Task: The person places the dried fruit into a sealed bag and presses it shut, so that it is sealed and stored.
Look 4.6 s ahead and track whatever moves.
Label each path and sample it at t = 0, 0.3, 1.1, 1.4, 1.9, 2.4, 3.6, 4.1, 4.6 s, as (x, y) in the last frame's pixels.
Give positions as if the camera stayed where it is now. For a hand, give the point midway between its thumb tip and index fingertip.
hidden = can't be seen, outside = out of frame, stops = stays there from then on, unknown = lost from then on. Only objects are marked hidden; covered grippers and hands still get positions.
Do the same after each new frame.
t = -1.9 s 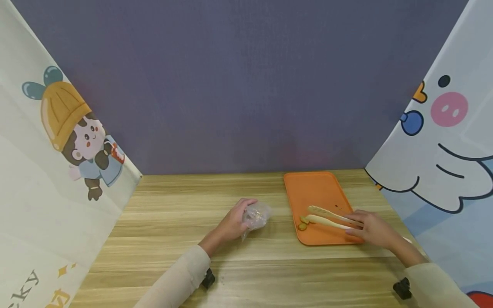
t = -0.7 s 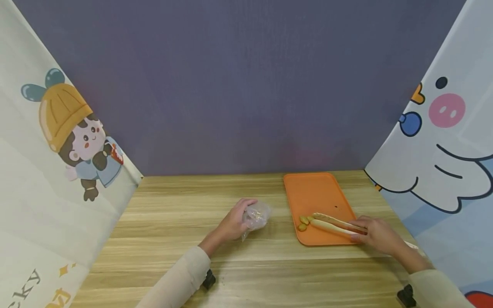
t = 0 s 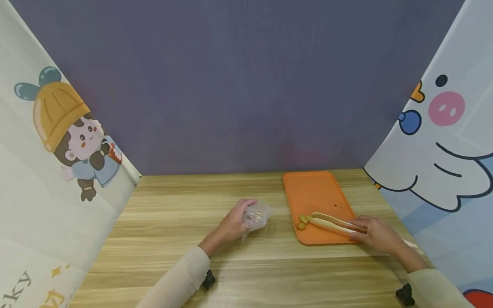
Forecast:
cream plastic tongs: (354, 229) (354, 228) (351, 224) (347, 222) (339, 219) (332, 217) (319, 214) (314, 212) (307, 210)
yellow dried fruit piece: (310, 217) (309, 217) (306, 213) (302, 212) (294, 210) (287, 210) (275, 209) (269, 207) (262, 207)
right hand: (353, 231) (352, 230) (350, 226) (347, 224) (338, 222) (331, 220) (318, 216) (312, 214) (305, 213)

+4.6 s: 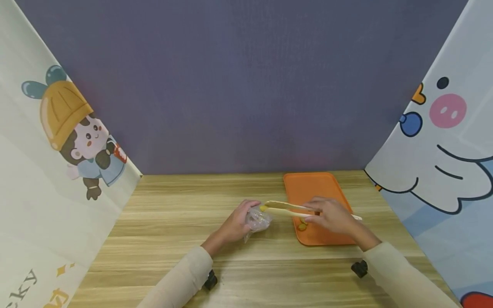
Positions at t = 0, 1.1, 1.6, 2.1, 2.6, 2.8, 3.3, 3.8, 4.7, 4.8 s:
cream plastic tongs: (307, 211) (316, 212) (324, 214) (331, 216) (340, 222) (343, 223) stops
right hand: (305, 214) (311, 214) (321, 215) (329, 219) (336, 223) (338, 224) (342, 228) stops

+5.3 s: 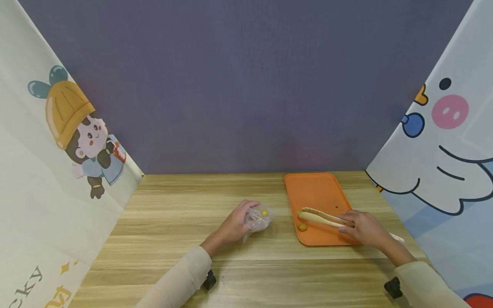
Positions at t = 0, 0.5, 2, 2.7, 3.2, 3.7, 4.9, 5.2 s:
cream plastic tongs: (345, 223) (343, 220) (327, 209) (320, 207) (316, 206) (312, 207) (305, 211) (310, 210)
yellow dried fruit piece: (300, 215) (298, 211) (282, 202) (274, 200) (270, 200) (267, 203) hidden hidden
right hand: (342, 225) (340, 222) (324, 211) (317, 209) (314, 208) (310, 210) (301, 213) (305, 212)

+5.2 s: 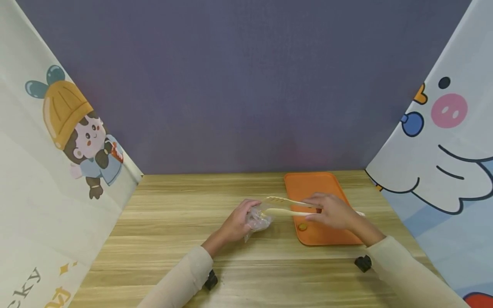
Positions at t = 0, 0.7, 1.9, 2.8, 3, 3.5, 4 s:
cream plastic tongs: (310, 210) (321, 212) (340, 226) (345, 229) stops
right hand: (305, 212) (317, 214) (337, 228) (341, 232) stops

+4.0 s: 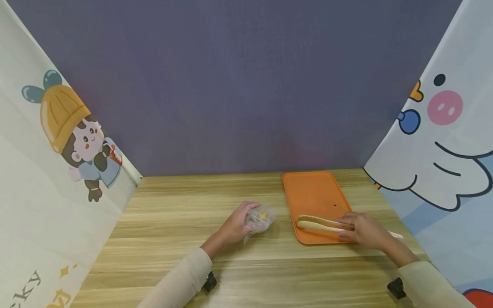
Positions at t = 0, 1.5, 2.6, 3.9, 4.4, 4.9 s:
cream plastic tongs: (343, 227) (326, 219) (321, 212) (312, 207) (303, 209) (302, 208)
yellow dried fruit piece: (298, 223) (281, 215) (276, 210) (269, 208) (261, 210) hidden
right hand: (341, 229) (323, 221) (319, 215) (310, 209) (302, 211) (300, 211)

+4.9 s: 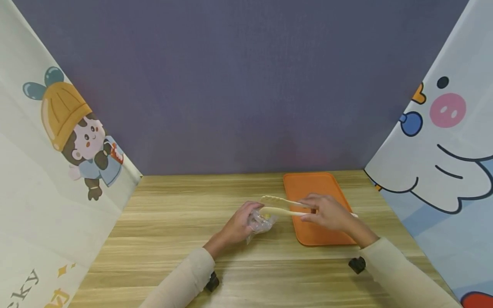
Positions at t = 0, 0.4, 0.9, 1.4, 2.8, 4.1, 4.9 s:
cream plastic tongs: (303, 209) (315, 206) (333, 201) (359, 206) (376, 229) (382, 233) (382, 233)
right hand: (301, 212) (311, 206) (334, 201) (361, 205) (376, 229) (331, 201) (281, 221)

